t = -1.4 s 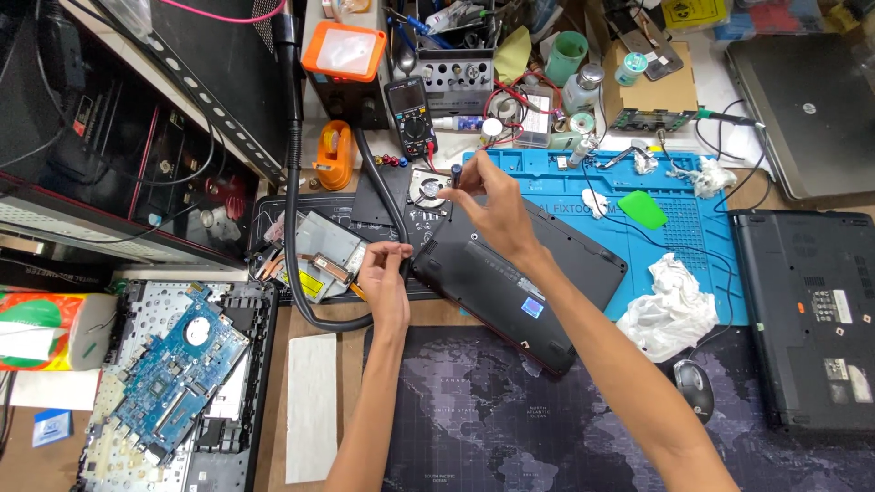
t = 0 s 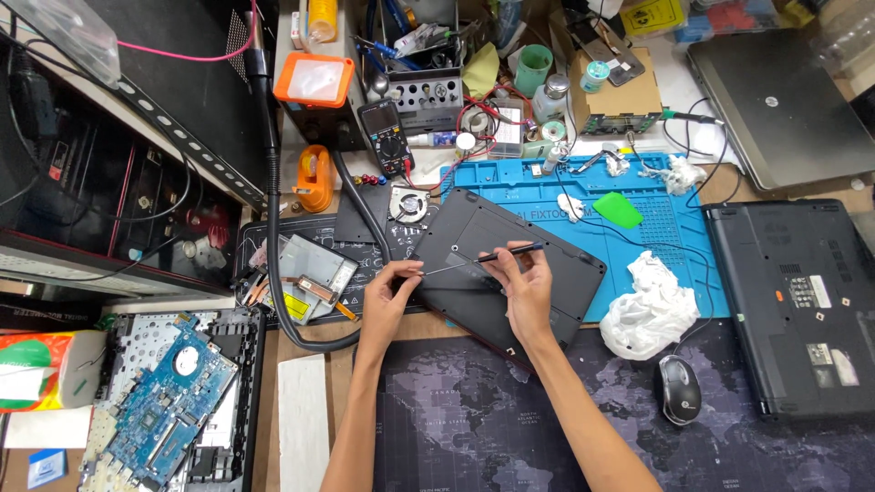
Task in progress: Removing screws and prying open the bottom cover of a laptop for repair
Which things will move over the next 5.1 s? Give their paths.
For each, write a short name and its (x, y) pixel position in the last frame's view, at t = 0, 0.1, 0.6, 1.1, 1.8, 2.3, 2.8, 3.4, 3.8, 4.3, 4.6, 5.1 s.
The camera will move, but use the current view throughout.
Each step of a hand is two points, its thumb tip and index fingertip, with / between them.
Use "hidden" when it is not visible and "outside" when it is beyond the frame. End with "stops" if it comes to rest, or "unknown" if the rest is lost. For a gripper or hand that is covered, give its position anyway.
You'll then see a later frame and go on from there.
black precision screwdriver: (489, 257) (493, 262) (584, 236) (562, 200) (560, 203) (558, 199) (557, 199) (556, 199) (560, 200) (554, 201) stops
left hand: (421, 277)/(424, 263) (424, 280)/(428, 264) (451, 293)/(436, 261) stops
right hand: (503, 251)/(510, 245) (506, 256)/(514, 251) (604, 231)/(657, 223) (569, 195)/(590, 174) (559, 190)/(588, 175) (571, 179)/(581, 168) (562, 178)/(576, 171) (557, 178)/(576, 170) (560, 179)/(584, 173) (562, 187)/(573, 177) (559, 187)/(578, 180) (556, 190)/(576, 183)

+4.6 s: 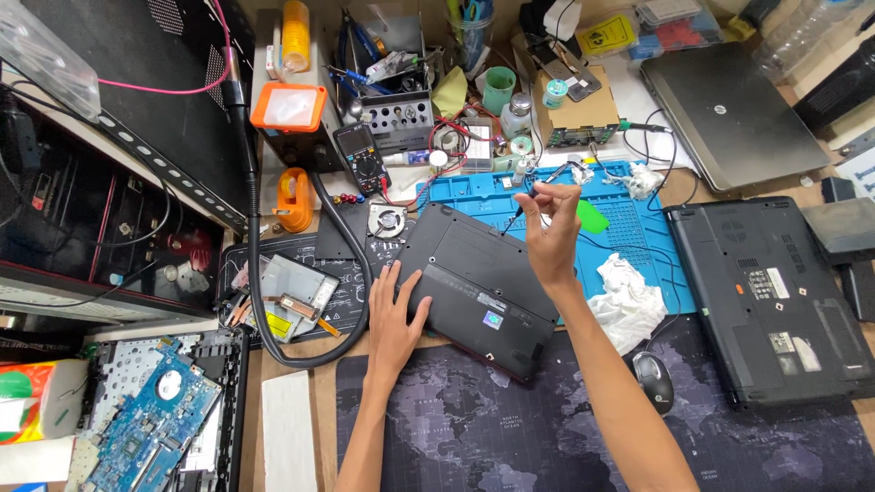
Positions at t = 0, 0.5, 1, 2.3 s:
left hand: (429, 299)/(420, 274) (429, 299)/(418, 274) (428, 299)/(418, 274) (297, 391)/(319, 345)
right hand: (522, 194)/(539, 186) (520, 196)/(537, 189) (508, 181)/(529, 174) (532, 186)/(549, 177)

